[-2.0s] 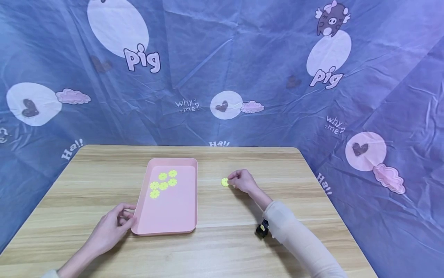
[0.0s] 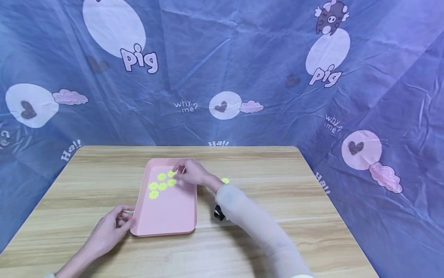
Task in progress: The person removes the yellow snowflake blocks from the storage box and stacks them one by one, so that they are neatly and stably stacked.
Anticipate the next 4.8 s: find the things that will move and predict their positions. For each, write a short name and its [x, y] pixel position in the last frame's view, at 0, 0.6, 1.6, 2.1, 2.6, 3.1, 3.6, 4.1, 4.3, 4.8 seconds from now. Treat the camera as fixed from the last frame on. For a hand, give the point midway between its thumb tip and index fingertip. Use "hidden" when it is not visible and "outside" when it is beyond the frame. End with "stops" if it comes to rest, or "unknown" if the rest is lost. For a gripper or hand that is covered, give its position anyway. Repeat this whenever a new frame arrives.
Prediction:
yellow snowflake block: [171, 182] [170, 183] [172, 185] [172, 185] [172, 183] [177, 180] [189, 176] [206, 175] [213, 174] [223, 179]
right hand: [176, 176] [173, 181] [174, 187] [175, 185] [175, 182] [181, 178] [195, 176] [212, 174] [219, 174] [230, 179]

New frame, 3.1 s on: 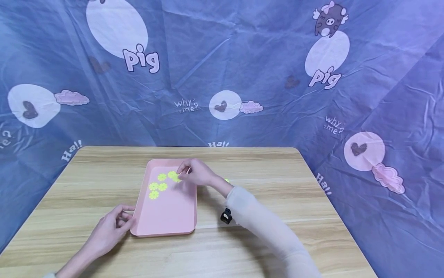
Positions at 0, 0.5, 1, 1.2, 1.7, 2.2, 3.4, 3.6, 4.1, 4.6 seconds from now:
yellow snowflake block: [177, 178] [188, 174] [205, 174] [212, 173] [222, 178] [225, 181] stops
right hand: [181, 177] [194, 175] [211, 173] [218, 173] [229, 179] [232, 182] [231, 180] [225, 176] [200, 172] [182, 171]

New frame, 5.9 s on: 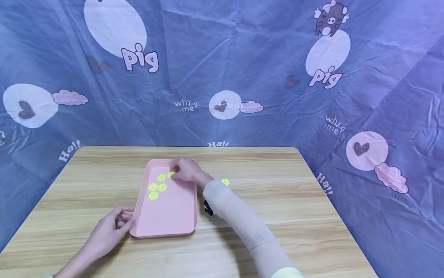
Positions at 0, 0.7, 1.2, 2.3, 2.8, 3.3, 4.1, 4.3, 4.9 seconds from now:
yellow snowflake block: [171, 175] [171, 176] [172, 179] [184, 179] [204, 178] [221, 177] [226, 182] stops
right hand: [173, 175] [173, 178] [174, 178] [189, 179] [210, 178] [227, 178] [233, 183] stops

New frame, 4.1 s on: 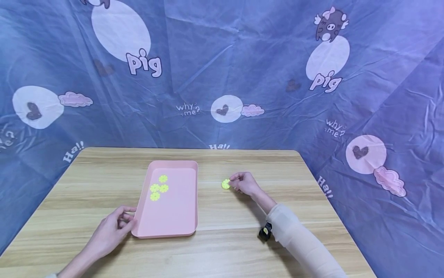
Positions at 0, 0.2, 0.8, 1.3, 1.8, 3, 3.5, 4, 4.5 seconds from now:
right hand: [233, 184] [233, 184] [232, 184] [229, 180] [208, 174] [168, 176] [165, 177] [165, 182] [168, 183]

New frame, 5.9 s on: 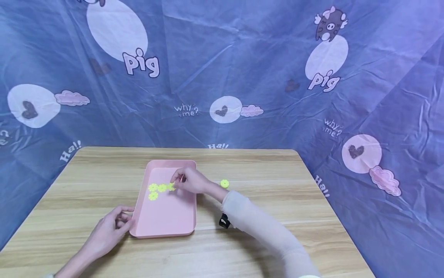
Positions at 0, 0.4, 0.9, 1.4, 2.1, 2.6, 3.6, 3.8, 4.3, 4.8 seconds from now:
yellow snowflake block: [171, 187] [182, 183] [201, 178] [217, 180] [225, 184] stops
right hand: [175, 186] [187, 183] [208, 178] [224, 181] [232, 184] [232, 186] [231, 184] [227, 181] [205, 177] [181, 180]

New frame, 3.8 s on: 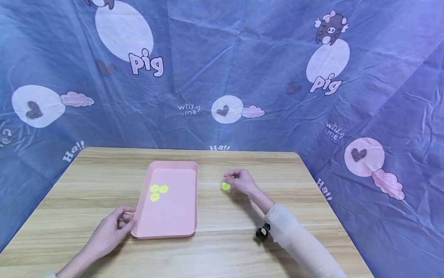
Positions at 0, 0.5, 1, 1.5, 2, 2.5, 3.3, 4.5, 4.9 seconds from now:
yellow snowflake block: [164, 189] [164, 189] [164, 189] [164, 189] [164, 189] [163, 190] [163, 190] [173, 184] [188, 181]
right hand: [228, 180] [206, 176] [183, 179] [171, 186] [167, 191] [165, 192] [165, 193] [177, 184] [192, 182]

